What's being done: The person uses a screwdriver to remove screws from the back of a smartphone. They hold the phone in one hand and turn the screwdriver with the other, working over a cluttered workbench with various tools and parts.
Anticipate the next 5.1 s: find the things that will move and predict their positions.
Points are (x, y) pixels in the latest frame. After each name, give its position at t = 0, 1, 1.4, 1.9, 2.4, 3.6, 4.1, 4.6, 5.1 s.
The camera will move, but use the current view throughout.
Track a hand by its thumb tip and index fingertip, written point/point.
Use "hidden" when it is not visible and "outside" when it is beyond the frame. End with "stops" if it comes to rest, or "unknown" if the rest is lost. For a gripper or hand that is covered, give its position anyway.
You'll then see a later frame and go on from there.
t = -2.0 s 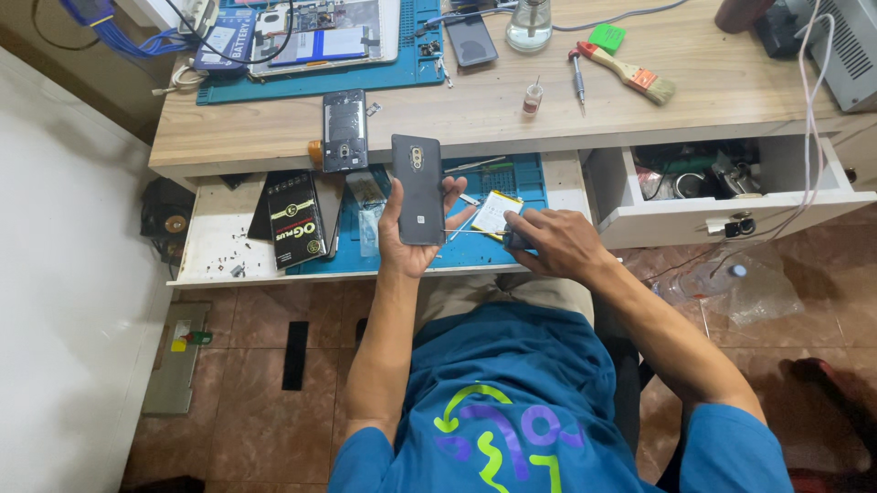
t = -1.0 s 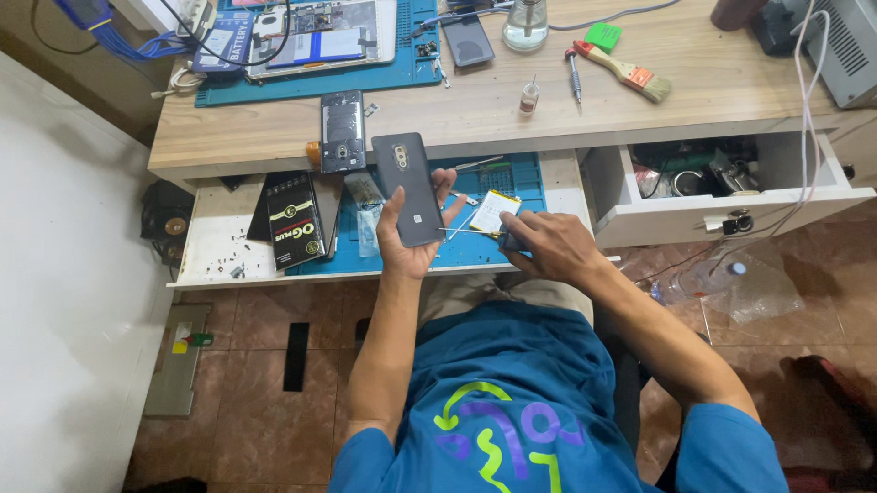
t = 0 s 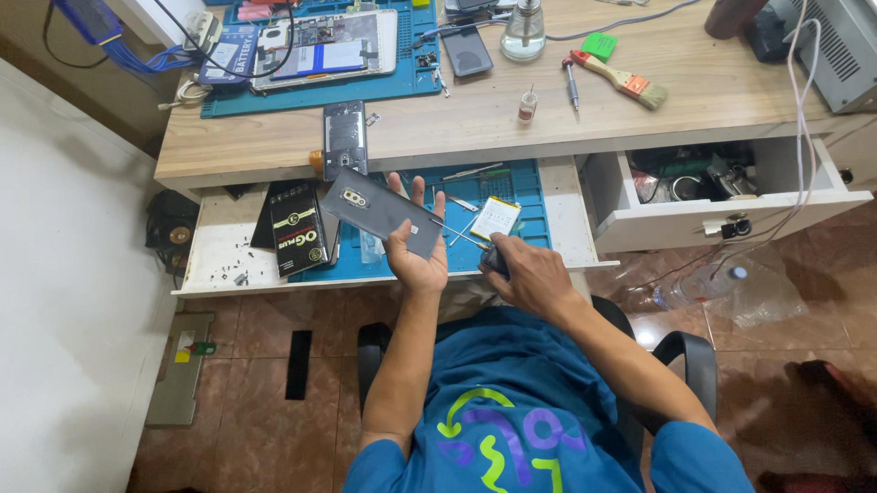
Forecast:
black smartphone with gold camera module: (382, 212) (382, 213) (379, 214) (381, 213) (384, 212) (411, 198) stops
screwdriver with thick dark handle: (489, 255) (489, 254) (489, 255) (491, 256) (492, 254) (506, 255) stops
left hand: (410, 224)/(376, 185) (405, 225)/(375, 186) (400, 224)/(373, 185) (403, 223)/(378, 184) (404, 223)/(380, 183) (398, 195)/(429, 176) (398, 195)/(425, 178) (401, 193)/(430, 178) (403, 194)/(434, 182)
right hand: (488, 274)/(491, 236) (486, 273)/(489, 233) (490, 274)/(492, 236) (490, 272)/(492, 235) (492, 273)/(492, 235) (507, 271)/(498, 235) stops

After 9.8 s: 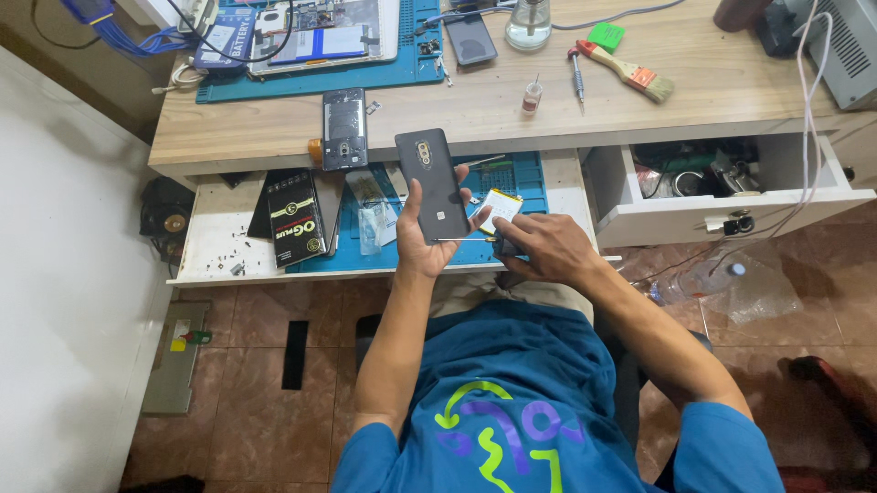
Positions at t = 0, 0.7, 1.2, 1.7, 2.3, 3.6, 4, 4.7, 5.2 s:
black smartphone with gold camera module: (432, 186) (433, 188) (435, 190) (412, 183) (388, 185) stops
screwdriver with thick dark handle: (502, 244) (505, 244) (503, 248) (501, 244) (492, 256) (488, 272) stops
left hand: (415, 180)/(450, 168) (415, 181)/(449, 169) (417, 184)/(449, 172) (413, 185)/(424, 160) (354, 211)/(398, 163) (347, 208)/(386, 155) stops
right hand: (505, 255)/(492, 223) (509, 256)/(493, 223) (505, 259)/(490, 224) (503, 260)/(496, 223) (490, 275)/(491, 235) (487, 291)/(489, 252) stops

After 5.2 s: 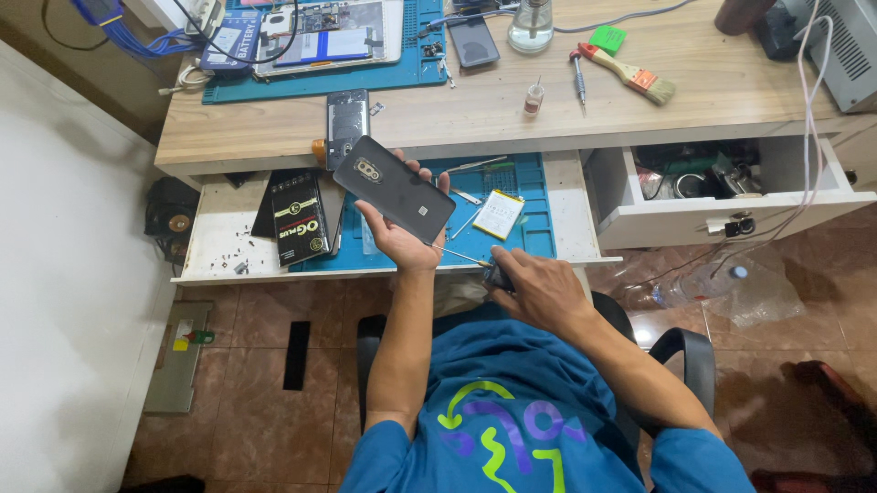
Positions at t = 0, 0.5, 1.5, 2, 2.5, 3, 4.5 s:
black smartphone with gold camera module: (395, 190) (398, 190) (405, 192) (408, 195) (407, 196) (417, 201) (417, 195)
left hand: (354, 201)/(394, 153) (359, 200)/(401, 152) (368, 200)/(408, 156) (376, 203)/(416, 160) (374, 203)/(413, 160) (382, 206)/(424, 164) (380, 201)/(420, 158)
right hand: (493, 291)/(494, 251) (488, 290)/(491, 250) (488, 289)/(487, 248) (483, 287)/(484, 246) (483, 286)/(484, 245) (480, 284)/(481, 243) (474, 282)/(483, 242)

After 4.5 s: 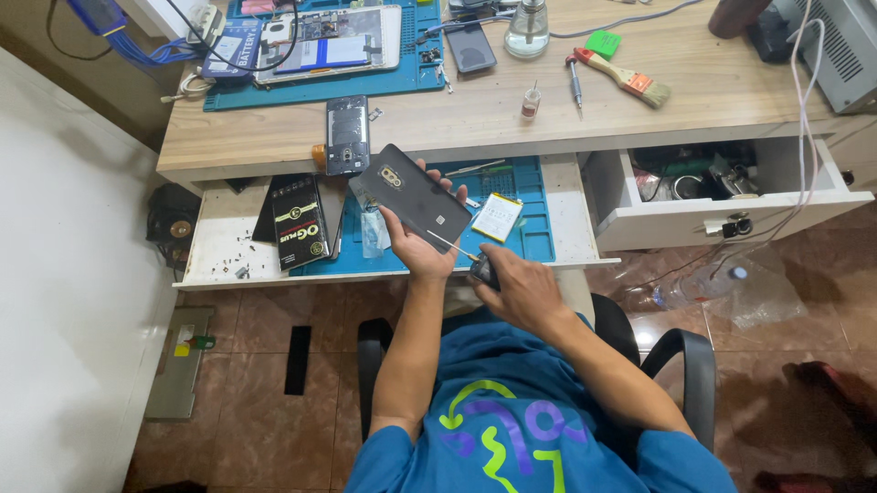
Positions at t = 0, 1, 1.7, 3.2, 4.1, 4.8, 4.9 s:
black smartphone with gold camera module: (415, 199) (415, 211) (428, 214) stops
screwdriver with thick dark handle: (481, 266) (506, 256) (517, 238) (515, 237) (512, 249) (511, 248) (513, 242)
left hand: (379, 205)/(418, 162) (379, 210)/(420, 178) (408, 181)/(460, 198) (405, 181)/(458, 198) (401, 180)/(455, 194) (400, 180)/(453, 191) (404, 185)/(457, 197)
right hand: (473, 285)/(481, 245) (500, 275)/(509, 243) (519, 253)/(509, 219) (520, 250)/(508, 219) (517, 262)/(502, 230) (513, 263)/(500, 229) (516, 256)/(506, 223)

